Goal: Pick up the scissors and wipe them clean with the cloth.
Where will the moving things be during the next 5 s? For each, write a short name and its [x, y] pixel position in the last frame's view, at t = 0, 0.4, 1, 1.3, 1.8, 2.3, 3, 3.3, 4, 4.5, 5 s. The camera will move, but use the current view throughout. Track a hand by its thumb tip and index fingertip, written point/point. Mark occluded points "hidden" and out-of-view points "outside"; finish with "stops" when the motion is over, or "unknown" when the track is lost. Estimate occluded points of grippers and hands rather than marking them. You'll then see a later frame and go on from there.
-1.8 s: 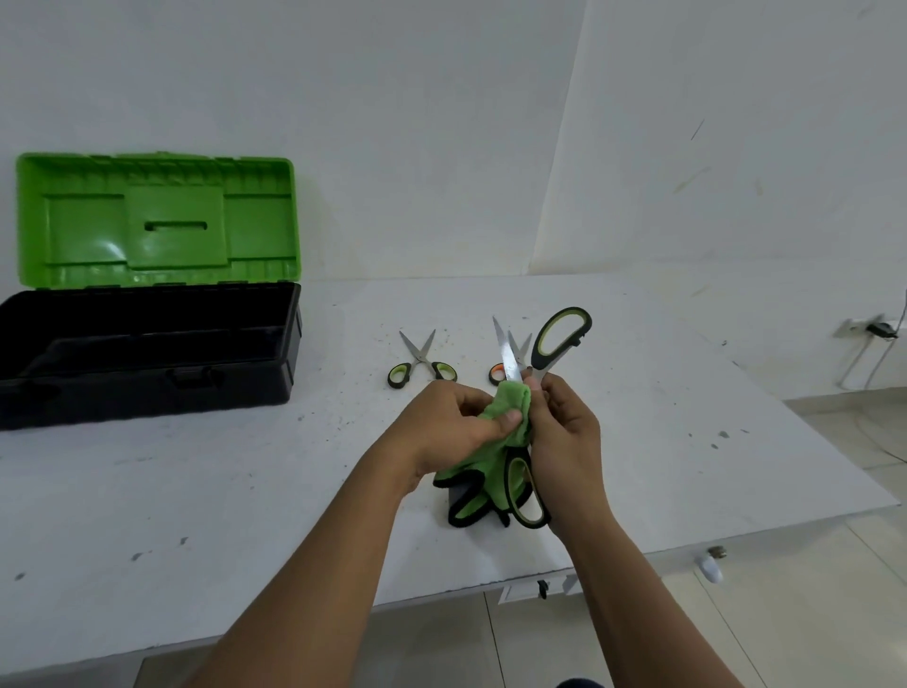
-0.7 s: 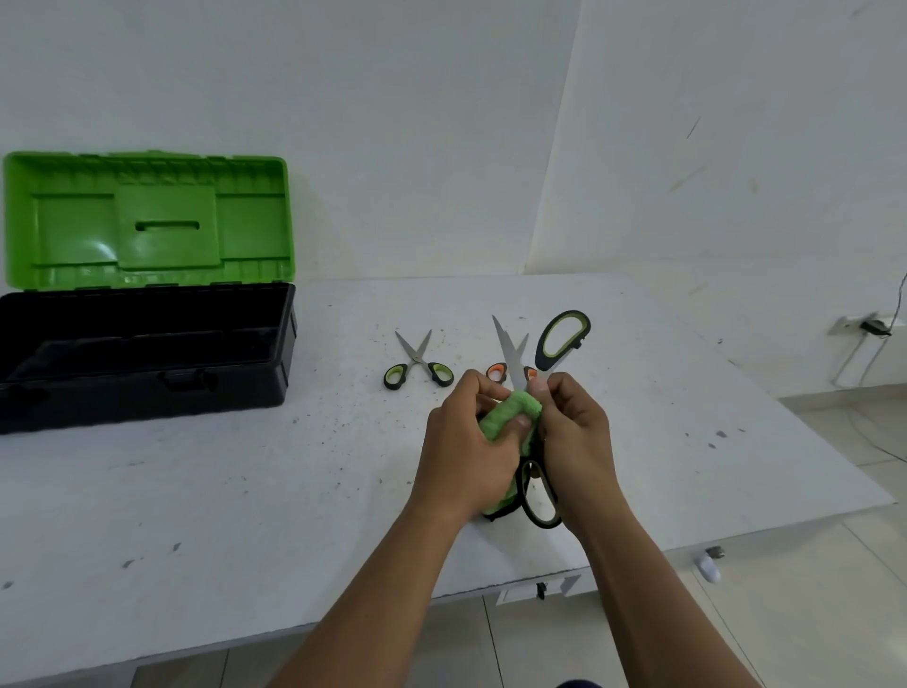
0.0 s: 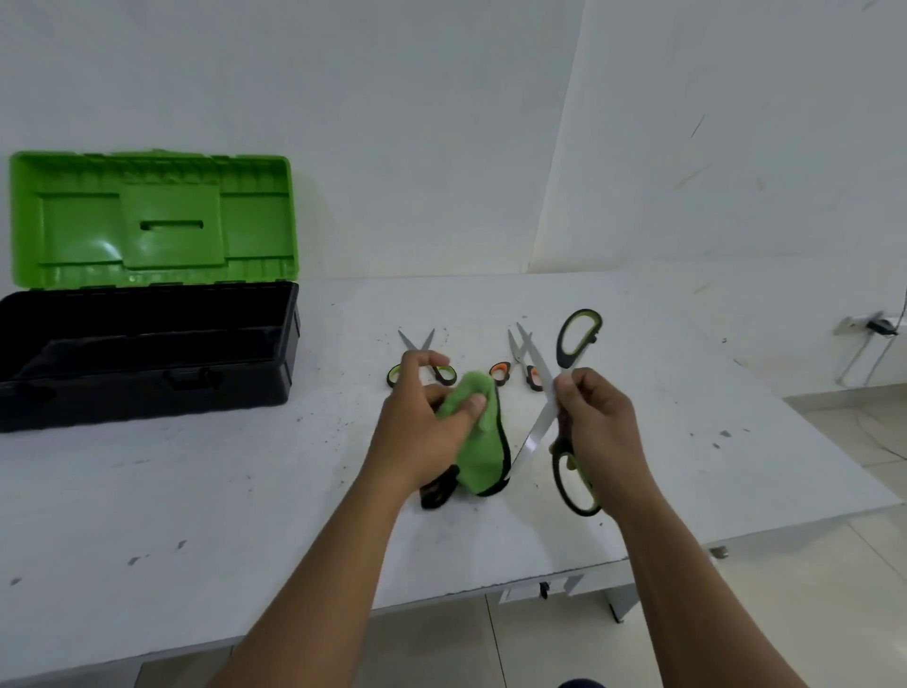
large green-and-black scissors: [556, 400] [541, 403] [535, 399] [539, 388] [559, 377] [541, 407] [515, 409] [509, 406] [503, 418] [527, 409] [527, 422]
green cloth with black trim: [475, 433] [514, 445] [513, 421] [515, 436] [520, 463] [499, 430] [484, 409] [479, 413] [467, 401] [495, 445] [499, 456]
left hand: [482, 390]/[452, 362] [529, 414]/[505, 375] [528, 390]/[497, 357] [526, 403]/[502, 368] [537, 424]/[512, 385] [512, 377]/[472, 340] [494, 354]/[443, 333] [489, 355]/[434, 328] [467, 341]/[416, 325] [512, 387]/[488, 364] [530, 429]/[503, 351]
right hand: [563, 373]/[558, 408] [550, 375]/[525, 392] [542, 369]/[513, 378] [546, 358]/[519, 369] [570, 345]/[547, 365] [552, 393]/[546, 418] [526, 399]/[515, 371] [519, 398]/[513, 364] [514, 414]/[510, 382] [533, 400]/[525, 372] [547, 366]/[531, 377]

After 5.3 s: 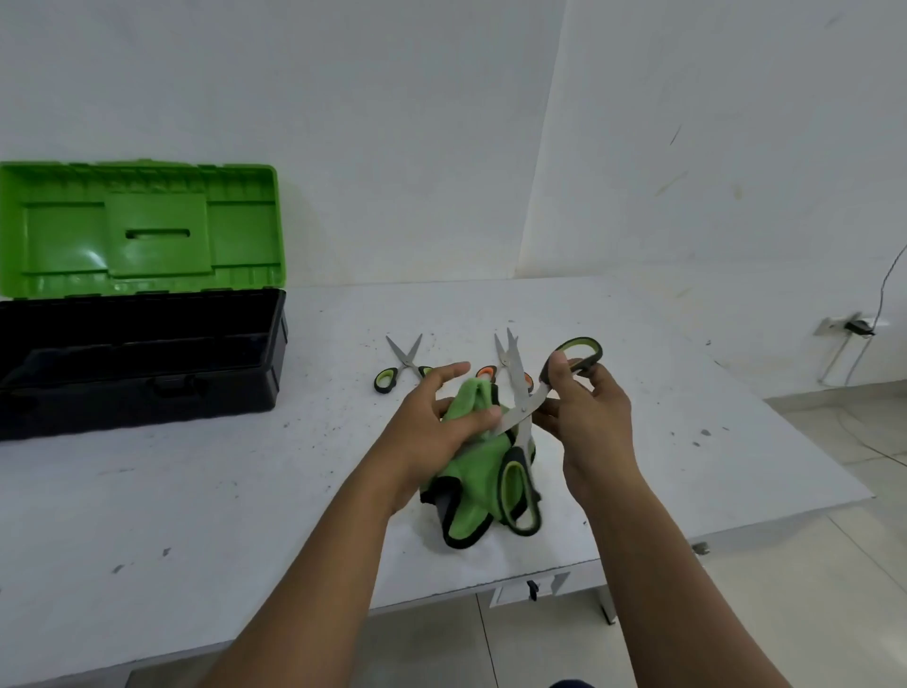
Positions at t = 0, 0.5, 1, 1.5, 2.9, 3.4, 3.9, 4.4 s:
large green-and-black scissors: [522, 411] [541, 388] [496, 383] [486, 385] [490, 417] [486, 392] stops
green cloth with black trim: [475, 461] [449, 423] [476, 439] [462, 419] [436, 372] [471, 400] [467, 402] [456, 384]
left hand: [501, 408]/[474, 363] [394, 372]/[410, 389] [478, 375]/[477, 378] [481, 366]/[433, 336] [423, 319]/[376, 316] [479, 352]/[424, 339] [486, 358]/[431, 335] [452, 328]/[400, 330]
right hand: [554, 353]/[547, 365] [591, 358]/[592, 373] [528, 372]/[532, 389] [514, 405]/[505, 406] [523, 440]/[519, 449] [511, 419]/[502, 423] [511, 417]/[505, 422] [512, 416]/[512, 427]

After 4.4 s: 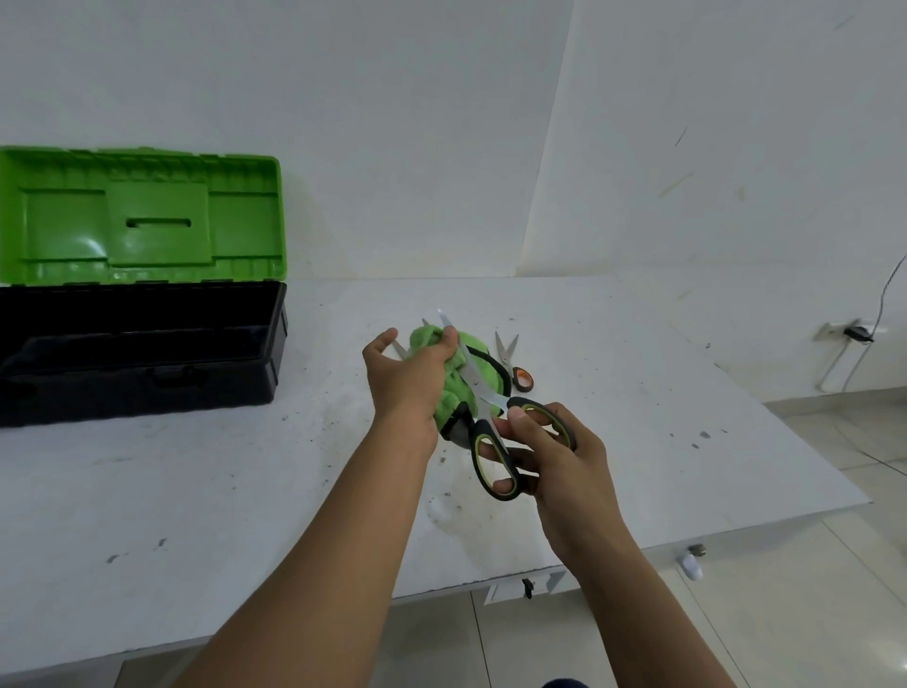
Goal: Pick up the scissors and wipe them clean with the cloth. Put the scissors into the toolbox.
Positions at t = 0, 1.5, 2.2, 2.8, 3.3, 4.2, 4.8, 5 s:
large green-and-black scissors: [480, 390] [460, 398] [484, 391] [484, 406] [495, 439] [505, 408] [465, 396] [443, 404]
green cloth with black trim: [456, 380] [444, 389] [460, 402] [467, 404] [455, 387] [486, 495] [492, 488] [492, 488]
left hand: [454, 324]/[401, 325] [443, 344]/[391, 335] [491, 360]/[437, 330] [473, 360]/[424, 337] [448, 332]/[403, 325] [485, 398]/[458, 401] [451, 375]/[463, 371] [444, 387]/[454, 402]
right hand: [512, 413]/[512, 424] [463, 439]/[495, 421] [468, 436]/[477, 433] [467, 452]/[475, 461] [486, 491]/[506, 504] [490, 446]/[501, 463] [443, 436]/[465, 441] [416, 433]/[437, 435]

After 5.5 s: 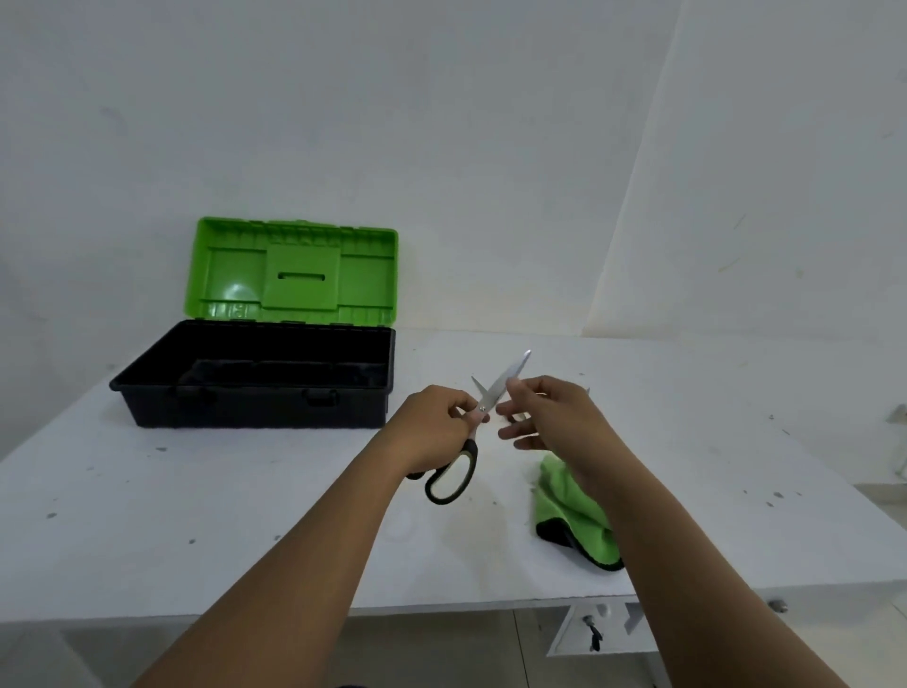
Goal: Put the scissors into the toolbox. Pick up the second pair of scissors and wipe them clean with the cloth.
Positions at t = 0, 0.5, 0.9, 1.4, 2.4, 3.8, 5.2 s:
large green-and-black scissors: [479, 413] [408, 393] [379, 357] [324, 343] [305, 366] [324, 365] [324, 365]
orange-and-black scissors: [580, 412] [580, 412] [580, 412] [580, 412] [580, 412] [577, 412] [605, 421]
left hand: [481, 405]/[486, 421] [412, 388]/[421, 397] [366, 399]/[369, 334] [302, 374]/[306, 326] [288, 385]/[289, 359] [538, 444]/[536, 442] [587, 437]/[600, 428]
right hand: [511, 377]/[505, 399] [461, 363]/[459, 362] [456, 347]/[449, 345] [386, 342]/[389, 347] [327, 372]/[348, 397] [576, 423]/[578, 429] [619, 430]/[627, 430]

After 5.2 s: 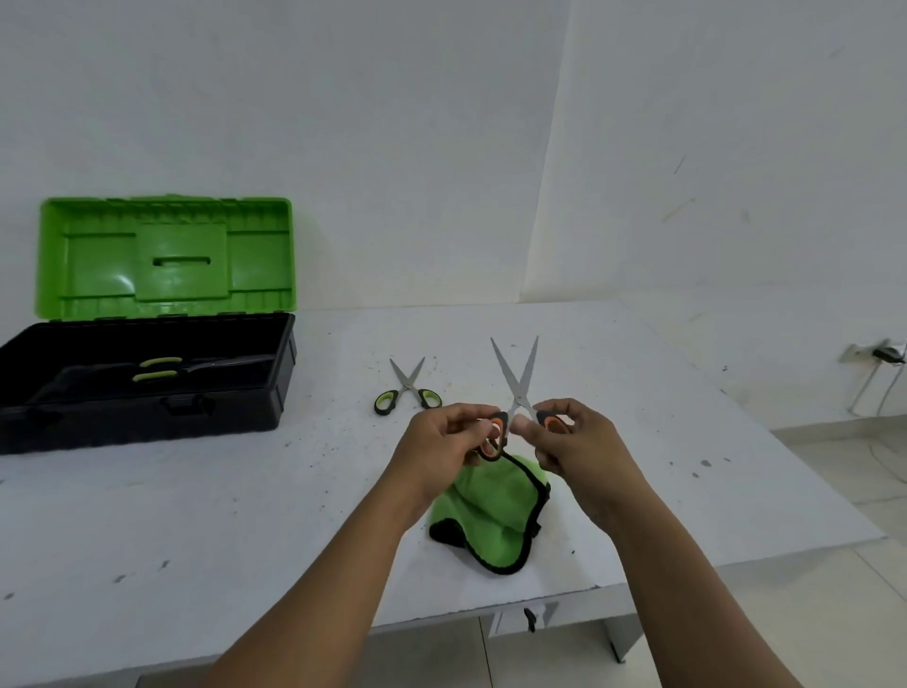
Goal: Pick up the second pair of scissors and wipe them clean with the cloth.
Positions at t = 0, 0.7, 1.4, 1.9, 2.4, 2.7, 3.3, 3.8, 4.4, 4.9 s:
green cloth with black trim: [492, 511] [491, 507] [482, 443] [473, 445] [468, 456] [468, 469] [478, 459] [483, 454] [499, 451] [506, 457]
orange-and-black scissors: [520, 401] [549, 420] [528, 437] [504, 448] [503, 445] [511, 439] [510, 439] [510, 441] [525, 435] [530, 439]
left hand: [485, 427]/[499, 416] [472, 448]/[452, 429] [441, 413]/[480, 420] [498, 436]/[489, 436] [447, 407]/[450, 408] [474, 423]/[455, 409] [485, 412]/[462, 413] [504, 425]/[471, 399] [511, 418]/[513, 439] [518, 423]/[519, 436]
right hand: [514, 418]/[529, 415] [548, 416]/[542, 427] [524, 436]/[513, 438] [498, 448]/[490, 449] [497, 447]/[492, 449] [510, 436]/[503, 445] [505, 436]/[501, 442] [496, 448]/[490, 453] [517, 431]/[512, 444] [522, 441]/[520, 451]

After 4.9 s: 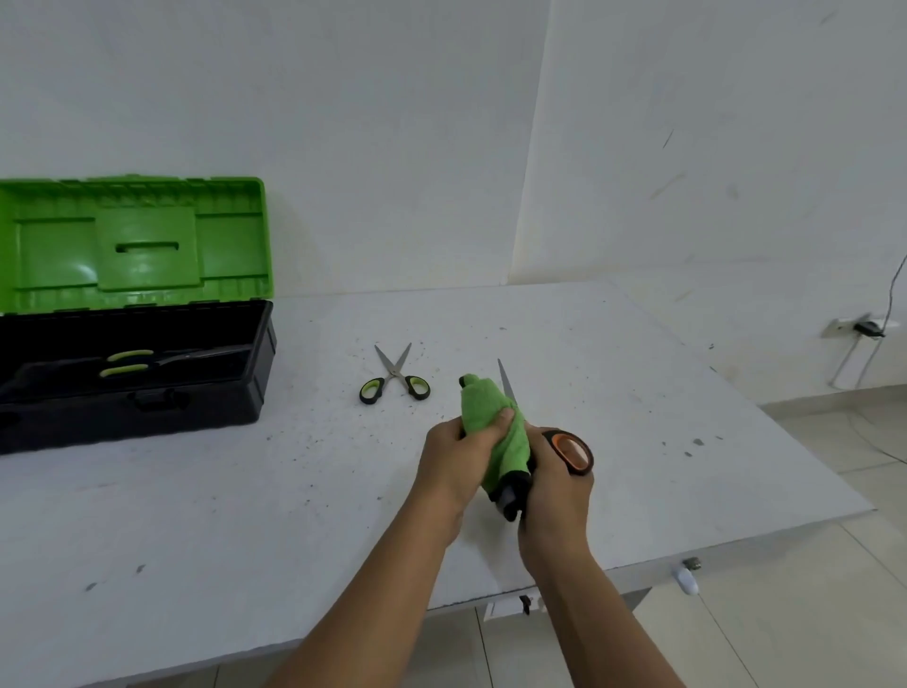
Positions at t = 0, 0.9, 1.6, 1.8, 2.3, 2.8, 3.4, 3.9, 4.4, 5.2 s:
green cloth with black trim: [497, 443] [488, 441] [454, 436] [481, 450] [476, 449] [449, 431] [479, 446] [464, 435] [454, 425] [469, 458]
orange-and-black scissors: [522, 424] [514, 441] [484, 440] [505, 436] [502, 435] [509, 441] [509, 432] [497, 443] [496, 448] [530, 418]
left hand: [509, 408]/[510, 422] [492, 404]/[433, 377] [458, 405]/[402, 390] [488, 418]/[437, 387] [481, 417]/[433, 388] [442, 399]/[395, 396] [487, 406]/[440, 388] [474, 405]/[433, 391] [461, 395]/[418, 388] [487, 431]/[454, 389]
right hand: [514, 427]/[512, 437] [506, 444]/[502, 456] [481, 441]/[478, 464] [500, 437]/[498, 453] [495, 439]/[497, 451] [507, 444]/[509, 459] [505, 433]/[501, 447] [494, 441]/[493, 461] [495, 447]/[497, 463] [540, 413]/[515, 433]

